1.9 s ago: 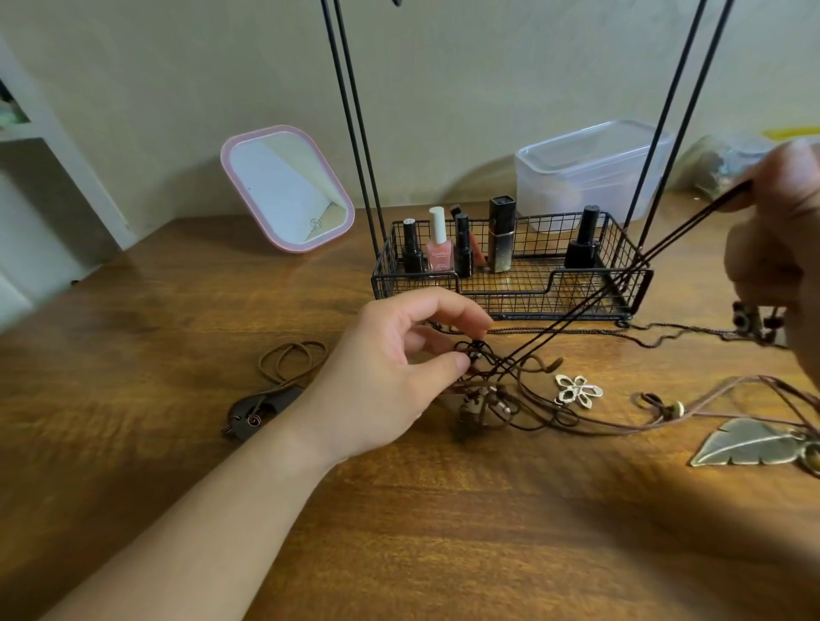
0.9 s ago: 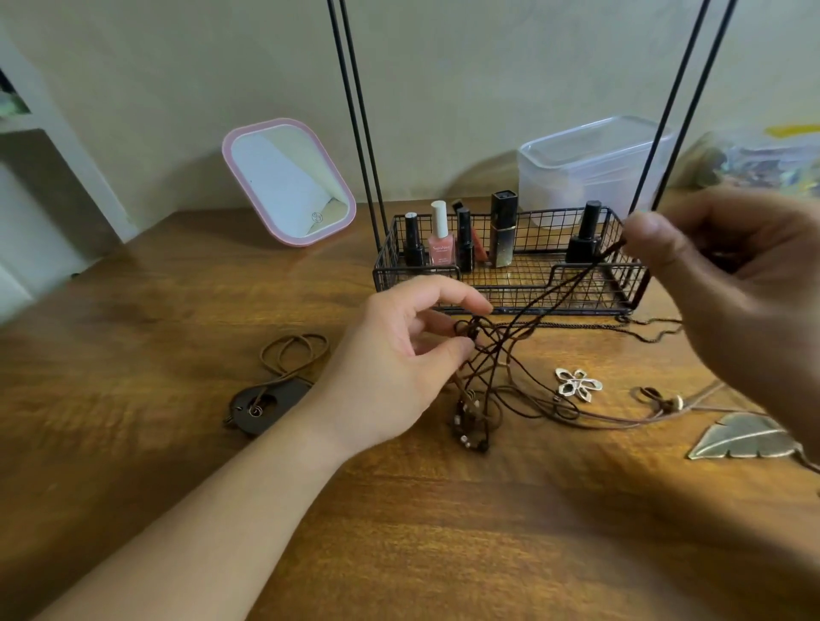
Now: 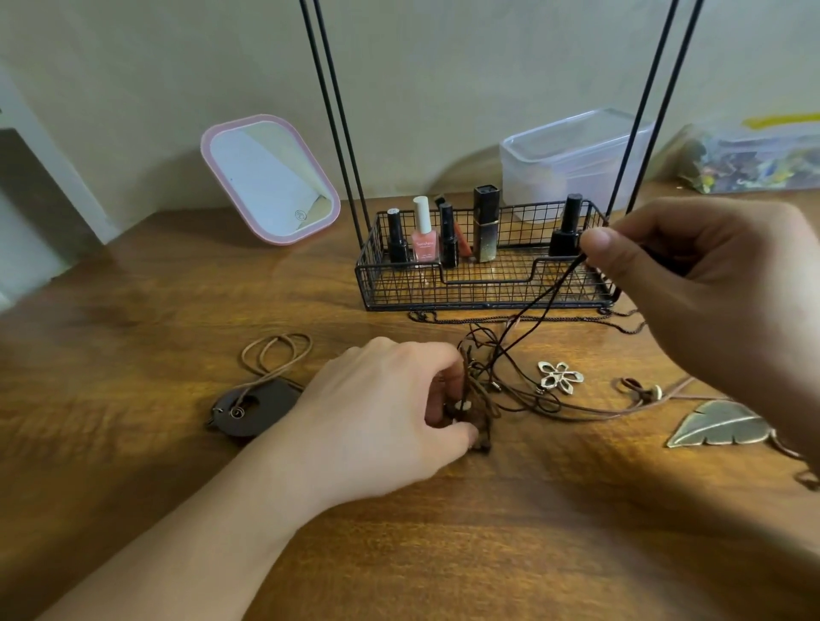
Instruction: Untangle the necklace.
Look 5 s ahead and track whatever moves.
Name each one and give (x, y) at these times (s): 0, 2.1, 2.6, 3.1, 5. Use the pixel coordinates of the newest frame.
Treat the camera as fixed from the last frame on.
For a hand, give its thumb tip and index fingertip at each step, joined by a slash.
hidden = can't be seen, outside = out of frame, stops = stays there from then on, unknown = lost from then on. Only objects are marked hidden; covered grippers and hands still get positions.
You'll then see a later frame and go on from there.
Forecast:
black cord necklace with silver pendant: (512, 333) (376, 136) hidden hidden (378, 291)
tangled brown cord necklace with star pendant: (480, 407) (524, 393) (515, 400) hidden (492, 426)
right hand: (586, 231)/(590, 260) (485, 350)/(533, 389) (492, 326)/(454, 394) unknown

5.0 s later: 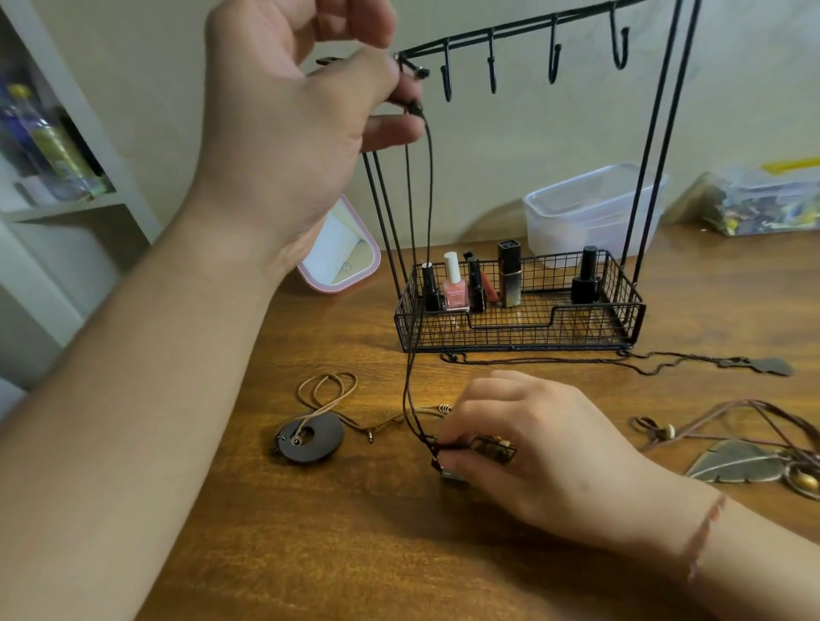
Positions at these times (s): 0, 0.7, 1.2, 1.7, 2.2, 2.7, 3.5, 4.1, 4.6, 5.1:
black cord necklace with silver pendant: (413, 346) (448, 341) (471, 338) (490, 404) (504, 373) (495, 379) (509, 378) (499, 382) (512, 382) (503, 395)

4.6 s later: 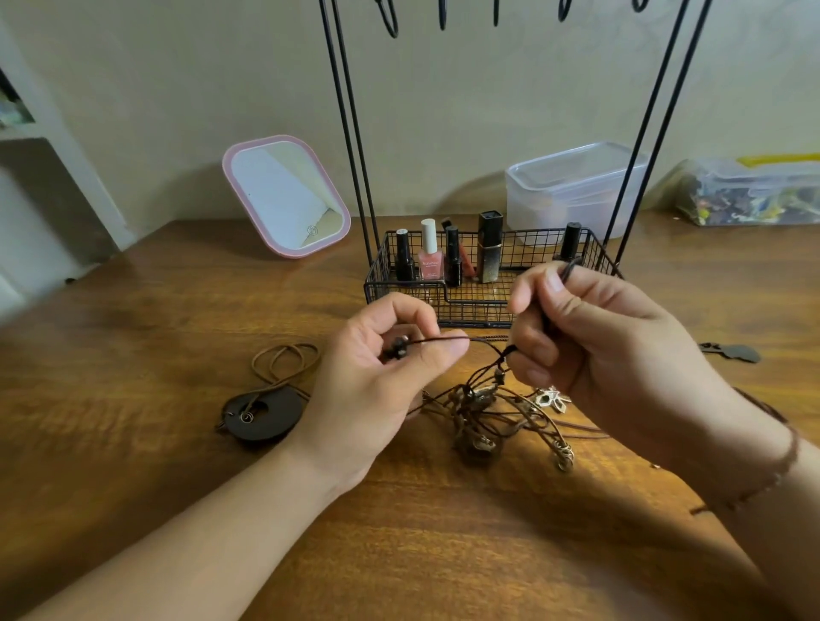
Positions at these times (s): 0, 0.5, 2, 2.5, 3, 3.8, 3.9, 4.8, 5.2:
black cord necklace with silver pendant: (497, 359) (488, 372) (489, 377) (501, 373) (509, 370) (496, 360) (497, 360) (503, 368) (492, 360)
left hand: (475, 349)/(446, 345) (424, 312)/(480, 383) (479, 351)/(481, 333) (485, 371)/(501, 353) (493, 385)/(514, 361) (466, 383)/(500, 384) (468, 383)/(498, 382) (429, 386)/(437, 303) (360, 362)/(397, 370)
right hand: (532, 279)/(514, 319) (544, 279)/(506, 341) (543, 296)/(509, 362) (559, 279)/(526, 341) (579, 263)/(538, 325) (572, 257)/(522, 309) (568, 259)/(518, 310) (659, 224)/(650, 222) (678, 220)/(684, 228)

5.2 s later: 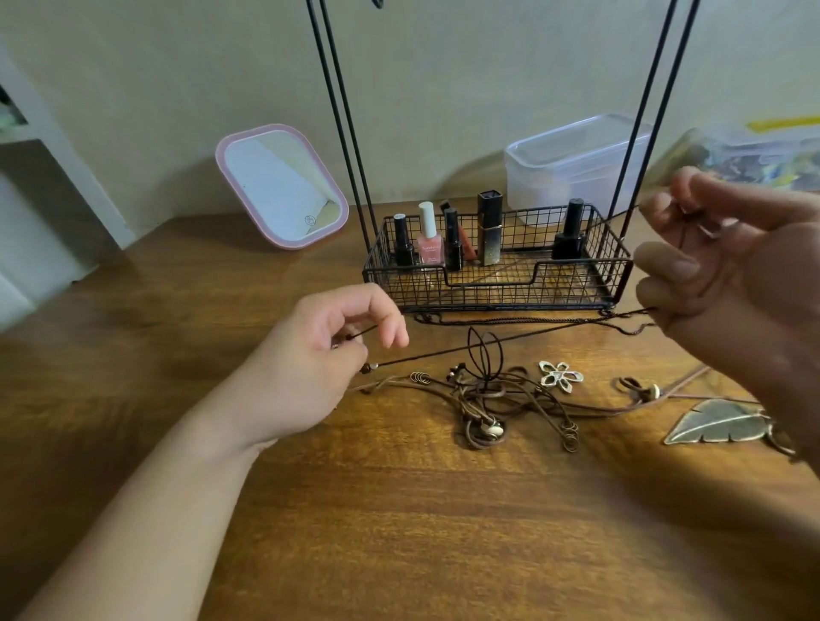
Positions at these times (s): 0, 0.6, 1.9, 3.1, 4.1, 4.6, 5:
black cord necklace with silver pendant: (493, 341) (440, 374) (428, 396) (391, 325) (464, 331) stops
dark cord necklace with flower pendant: (559, 375) (559, 375) (559, 375) (559, 375) (559, 375) (508, 361) (533, 367)
tangled brown cord necklace with star pendant: (493, 412) (493, 412) (493, 412) (493, 412) (493, 412) (493, 412) (526, 405)
left hand: (360, 349)/(397, 355) (387, 356)/(397, 299) (415, 393)/(420, 307) (373, 318)/(375, 302) (460, 355)/(458, 359) (482, 385)/(481, 383) (342, 251)/(360, 263)
right hand: (684, 186)/(690, 195) (543, 331)/(532, 351) (532, 320)/(516, 277) (728, 155)/(705, 160) (576, 279)/(607, 332) (518, 312)/(529, 336) (668, 228)/(649, 272)

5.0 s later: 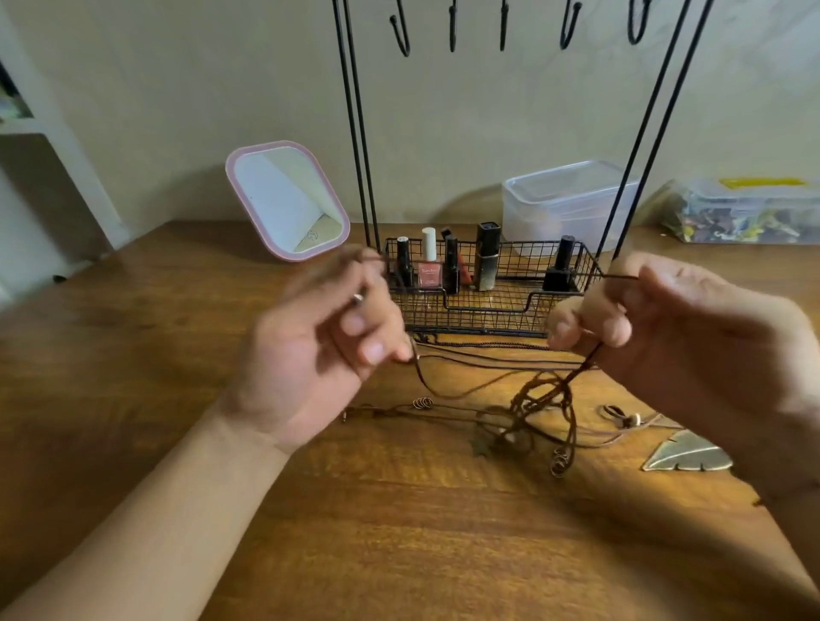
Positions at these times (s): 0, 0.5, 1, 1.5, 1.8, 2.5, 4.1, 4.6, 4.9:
dark cord necklace with flower pendant: (538, 391) (505, 377) (514, 370) (502, 367) (507, 370) (390, 371) (544, 337) hidden hidden
tangled brown cord necklace with star pendant: (525, 425) (525, 461) (525, 454) (526, 454) (520, 453) (445, 453) (445, 453) hidden hidden
left hand: (361, 272)/(377, 285) (186, 231)/(201, 230) (356, 268)/(361, 300) (473, 385)/(454, 400) (429, 308)/(420, 359) (324, 244)/(354, 282) (458, 339)/(462, 305) unknown
right hand: (656, 277)/(637, 312) (522, 380)/(506, 373) (531, 324)/(523, 328) (513, 344)/(513, 345) (509, 338)/(504, 350) (464, 404)/(452, 388) (563, 293)/(571, 331) unknown

